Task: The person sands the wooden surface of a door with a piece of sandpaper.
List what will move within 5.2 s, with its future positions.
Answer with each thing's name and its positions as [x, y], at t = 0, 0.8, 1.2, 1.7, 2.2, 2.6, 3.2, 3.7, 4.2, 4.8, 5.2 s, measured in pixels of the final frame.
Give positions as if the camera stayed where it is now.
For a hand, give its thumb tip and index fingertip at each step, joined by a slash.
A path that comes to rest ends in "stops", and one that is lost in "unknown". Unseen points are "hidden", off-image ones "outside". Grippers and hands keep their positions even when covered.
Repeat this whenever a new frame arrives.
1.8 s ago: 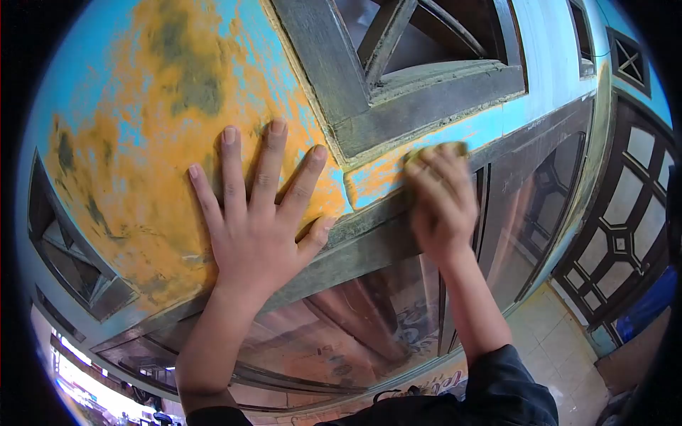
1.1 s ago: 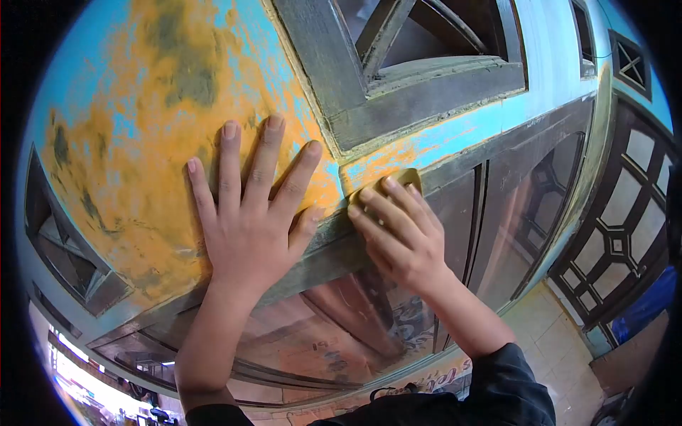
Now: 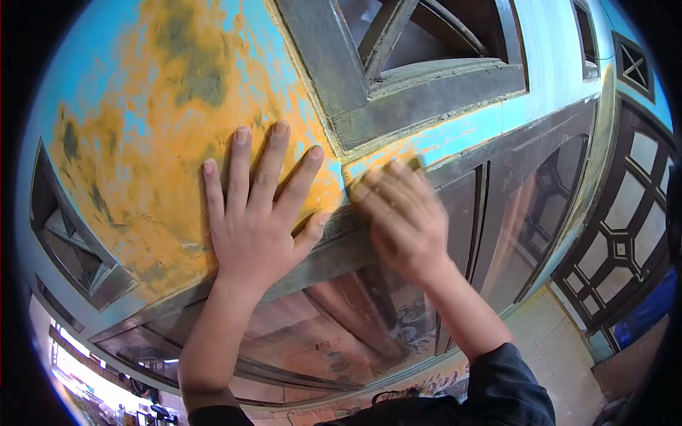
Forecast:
folded piece of sandpaper: [390, 181] [359, 167] [331, 147] [314, 180] [297, 206] [248, 193] [185, 81] [130, 55] [108, 137] [108, 50] outside
left hand: [317, 208]/[313, 148] [249, 181]/[223, 119] [238, 192]/[218, 131] [172, 207]/[151, 155] [171, 210]/[148, 158] [167, 214]/[145, 165] [139, 212]/[112, 166] [95, 153]/[75, 117] [89, 158]/[72, 122] [90, 163]/[67, 132] [77, 115]/[54, 94]
right hand: [385, 209]/[368, 181] [346, 204]/[322, 179] [314, 203]/[287, 174] [316, 218]/[286, 194] [301, 242]/[260, 232] [267, 225]/[220, 206] [203, 127]/[156, 98] [139, 103]/[114, 64] [132, 180]/[99, 155] unknown

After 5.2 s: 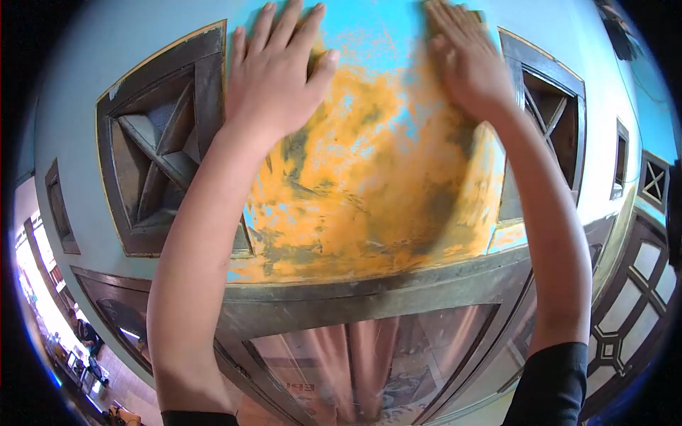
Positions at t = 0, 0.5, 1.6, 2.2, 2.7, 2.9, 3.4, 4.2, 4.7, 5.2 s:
folded piece of sandpaper: [456, 23] [451, 5] [480, 20] [451, 230] [387, 116] [401, 81] [421, 102] [383, 251] [429, 245] [382, 257]
left hand: [323, 52]/[311, 2] [322, 45]/outside [336, 122]/[326, 57] [359, 174]/[350, 109] [341, 249]/[333, 194] [329, 262]/[318, 209] [328, 263]/[314, 212] [308, 290]/[286, 249] stops
right hand: [434, 33]/outside outside [462, 13]/outside [422, 265]/[425, 225] [367, 161]/[354, 113] [382, 123]/[369, 75] [399, 142]/[389, 92] [360, 286]/[353, 248] [396, 269]/[405, 232] [340, 293]/[357, 250]

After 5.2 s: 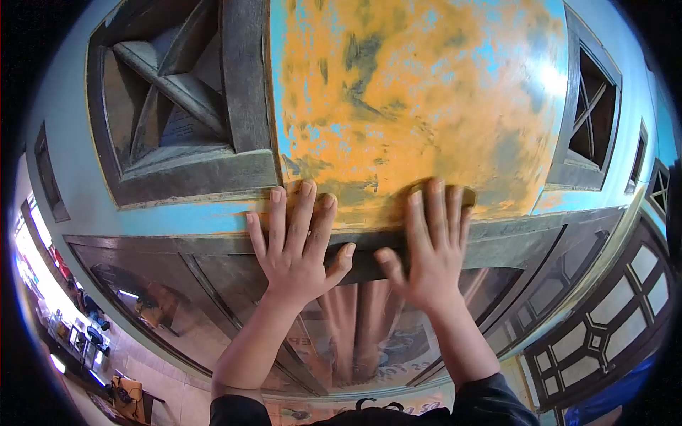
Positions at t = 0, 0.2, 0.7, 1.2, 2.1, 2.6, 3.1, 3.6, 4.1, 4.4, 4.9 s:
folded piece of sandpaper: [441, 204] [476, 192] [438, 205] [437, 201] [423, 221] [425, 225] [428, 224] [417, 226] [414, 220] stops
right hand: [386, 245]/[413, 194] [417, 223]/[458, 174] [385, 245]/[417, 193] [385, 240]/[413, 190] [379, 261]/[390, 218] [379, 264]/[389, 223] [385, 261]/[390, 224] [384, 263]/[382, 228] [379, 257]/[378, 220] [376, 258]/[375, 222] [372, 253]/[372, 214]

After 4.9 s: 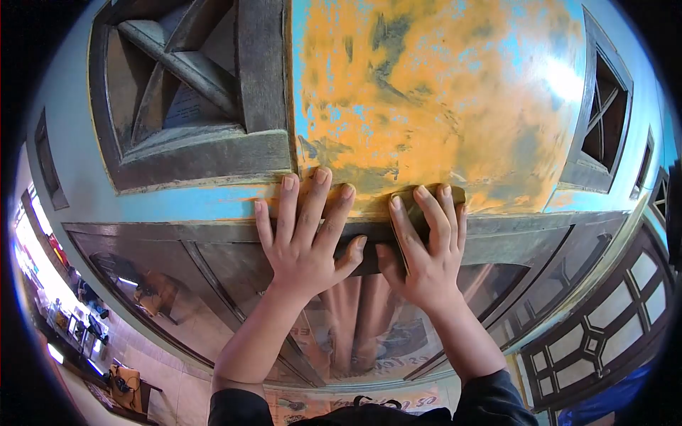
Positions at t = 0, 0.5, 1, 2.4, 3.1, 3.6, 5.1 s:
folded piece of sandpaper: [428, 208] [431, 214] [433, 221] [492, 183] [550, 135] [571, 126] [530, 90]

